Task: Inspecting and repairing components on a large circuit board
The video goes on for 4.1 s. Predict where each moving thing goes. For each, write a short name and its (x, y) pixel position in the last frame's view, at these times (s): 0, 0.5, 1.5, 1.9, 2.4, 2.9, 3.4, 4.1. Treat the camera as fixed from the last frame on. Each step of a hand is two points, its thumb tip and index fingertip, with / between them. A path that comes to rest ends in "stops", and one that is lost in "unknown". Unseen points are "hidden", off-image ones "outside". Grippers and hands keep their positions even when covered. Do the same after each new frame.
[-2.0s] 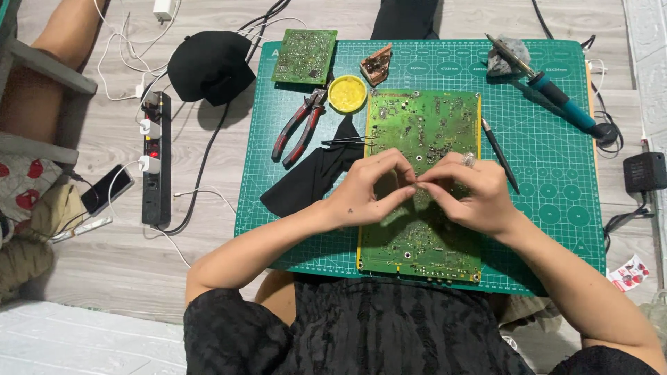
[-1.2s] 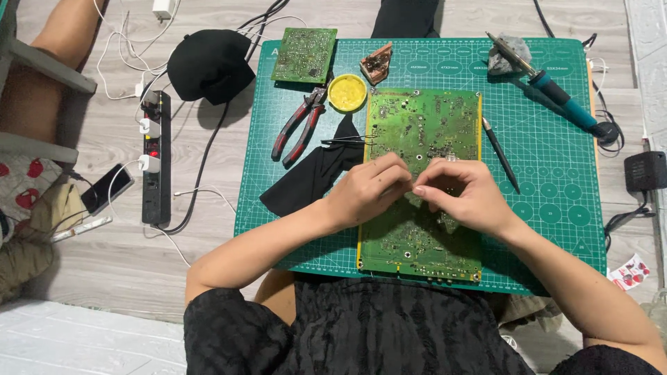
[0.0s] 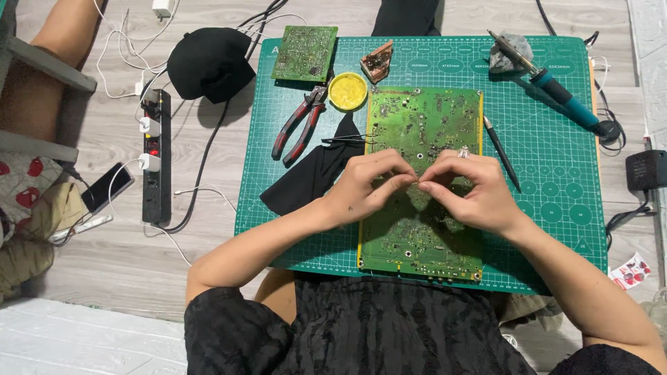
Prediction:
left hand: (411, 175)/(413, 180) (409, 177)/(410, 175) (409, 177)/(417, 173) (409, 176)/(411, 178) (410, 180)/(411, 189) (417, 196)/(420, 183) (416, 186)/(417, 174) (413, 187)/(415, 190)

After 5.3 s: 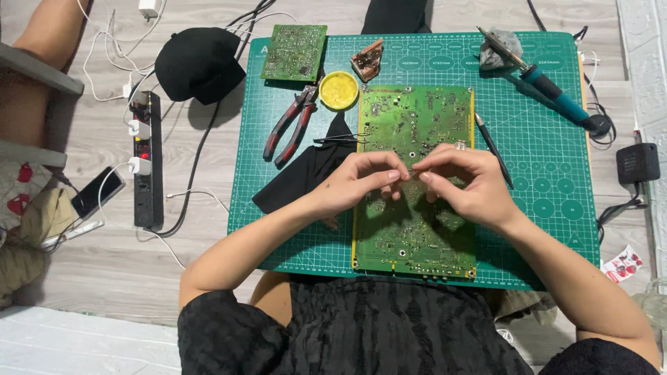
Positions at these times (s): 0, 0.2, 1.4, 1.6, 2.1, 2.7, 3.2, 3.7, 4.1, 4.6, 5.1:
tiny electronic component with thin leads: (411, 172) (410, 176) hidden hidden (410, 187) (409, 187) (420, 187) (416, 190) (411, 185) stops
left hand: (395, 175)/(403, 181) (395, 174)/(405, 177) (367, 142)/(377, 123) (374, 146)/(384, 134) (405, 187)/(411, 179) (406, 187)/(407, 167) (404, 182)/(404, 173) (400, 177)/(408, 179) (394, 173)/(404, 178) (399, 176)/(402, 177) (398, 185)/(401, 183)
right hand: (424, 177)/(418, 171) (420, 182)/(416, 174) (419, 211)/(413, 208) (417, 207)/(413, 204) (414, 187)/(414, 187) (418, 187)/(419, 184) (423, 187)/(426, 190) (420, 191)/(421, 194) (417, 191)/(415, 190) (417, 185)/(416, 184) (420, 179)/(421, 181)

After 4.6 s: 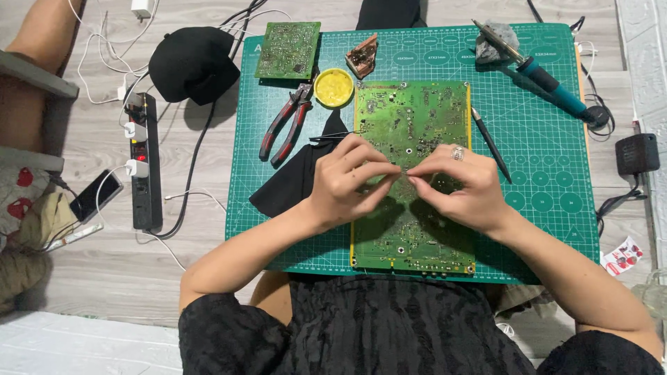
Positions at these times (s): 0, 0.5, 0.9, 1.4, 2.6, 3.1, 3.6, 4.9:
tiny electronic component with thin leads: (404, 173) (406, 173) (409, 180) (408, 193) (420, 164) (405, 172) (408, 175) (408, 187)
left hand: (394, 169)/(396, 170) (394, 178)/(396, 176) (399, 192)/(399, 194) (398, 208)/(400, 213) (394, 179)/(402, 175) (398, 179)/(402, 175) (402, 182)/(403, 175) (399, 179)/(406, 183)
right hand: (413, 177)/(411, 177) (415, 171)/(417, 173) (419, 178)/(415, 179) (415, 194)/(410, 193) (429, 164)/(425, 161) (422, 175)/(418, 163) (418, 177)/(415, 177) (418, 187)/(409, 190)

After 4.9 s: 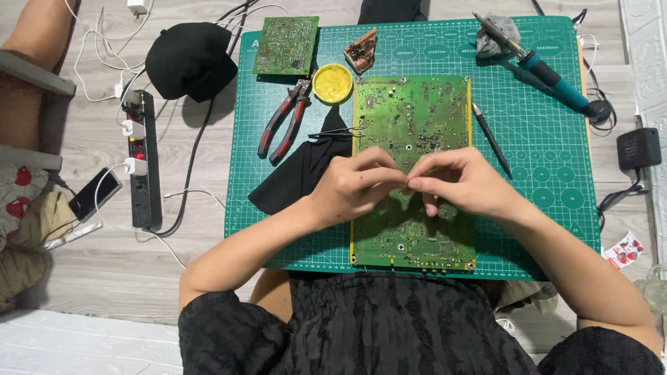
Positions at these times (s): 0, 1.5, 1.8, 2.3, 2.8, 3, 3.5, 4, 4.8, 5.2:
left hand: (398, 176)/(405, 180) (399, 171)/(402, 173) (397, 172)/(401, 172) (398, 178)/(401, 176) (399, 175)/(402, 178) (398, 175)/(402, 172) (398, 175)/(385, 148) (399, 172)/(389, 152) (396, 181)/(406, 178) (396, 178)/(404, 171)
right hand: (417, 184)/(409, 188) (414, 176)/(409, 173) (413, 175)/(410, 175) (413, 182)/(410, 180) (414, 180)/(411, 181) (413, 180)/(412, 181) (409, 180)/(412, 178) (411, 183)/(412, 181) (410, 191)/(407, 189) (411, 184)/(410, 187)

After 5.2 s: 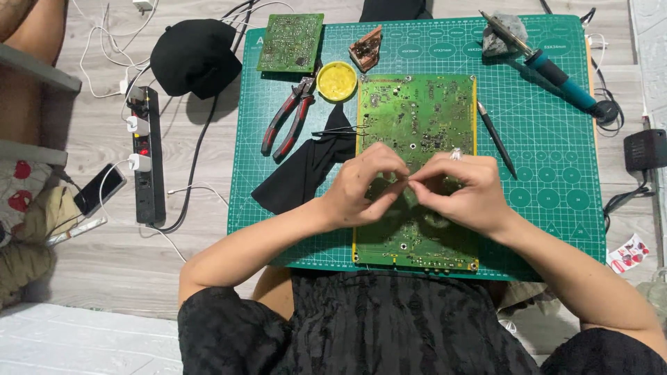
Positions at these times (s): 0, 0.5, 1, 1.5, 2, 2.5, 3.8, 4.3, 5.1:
tiny electronic component with thin leads: (409, 180) (417, 166) (411, 170) (412, 170) (409, 172) (411, 176) (408, 180) (403, 184) (403, 171)
left hand: (399, 177)/(407, 170) (400, 171)/(408, 162) (401, 161)/(406, 166) (404, 164)/(405, 169) (403, 171)/(402, 170) (401, 183)/(404, 181) (404, 175)/(402, 169) (405, 176)/(394, 171) (395, 169)/(399, 165)
right hand: (414, 183)/(413, 186) (423, 166)/(424, 167) (420, 171)/(420, 174) (420, 173)/(419, 174) (414, 175)/(420, 173) (422, 179)/(423, 176) (415, 180)/(414, 182) (410, 187)/(408, 188) (414, 175)/(412, 173)

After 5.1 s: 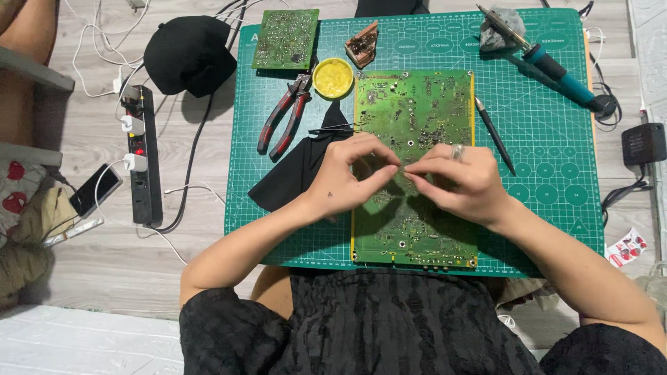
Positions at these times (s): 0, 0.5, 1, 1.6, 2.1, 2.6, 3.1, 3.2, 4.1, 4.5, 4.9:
tiny electronic component with thin leads: (402, 169) (406, 172) (410, 173) (408, 175) (408, 179) (405, 185) (409, 181) (410, 182) (405, 176) stops
left hand: (394, 167)/(397, 163) (396, 171)/(402, 169) (389, 162)/(404, 171) (399, 176)/(403, 180) (397, 180)/(406, 175) (399, 187)/(404, 177) (400, 178)/(408, 177) (402, 176)/(412, 174) (397, 174)/(404, 153) (395, 169)/(404, 151) (396, 167)/(406, 155)
right hand: (413, 173)/(411, 171) (415, 174)/(415, 176) (416, 176)/(417, 175) (418, 178)/(416, 182) (414, 179)/(411, 176) (412, 182)/(411, 183) (412, 183)/(409, 185) (412, 183)/(409, 185) (411, 177)/(410, 180) (410, 176)/(407, 177) (413, 173)/(413, 174)

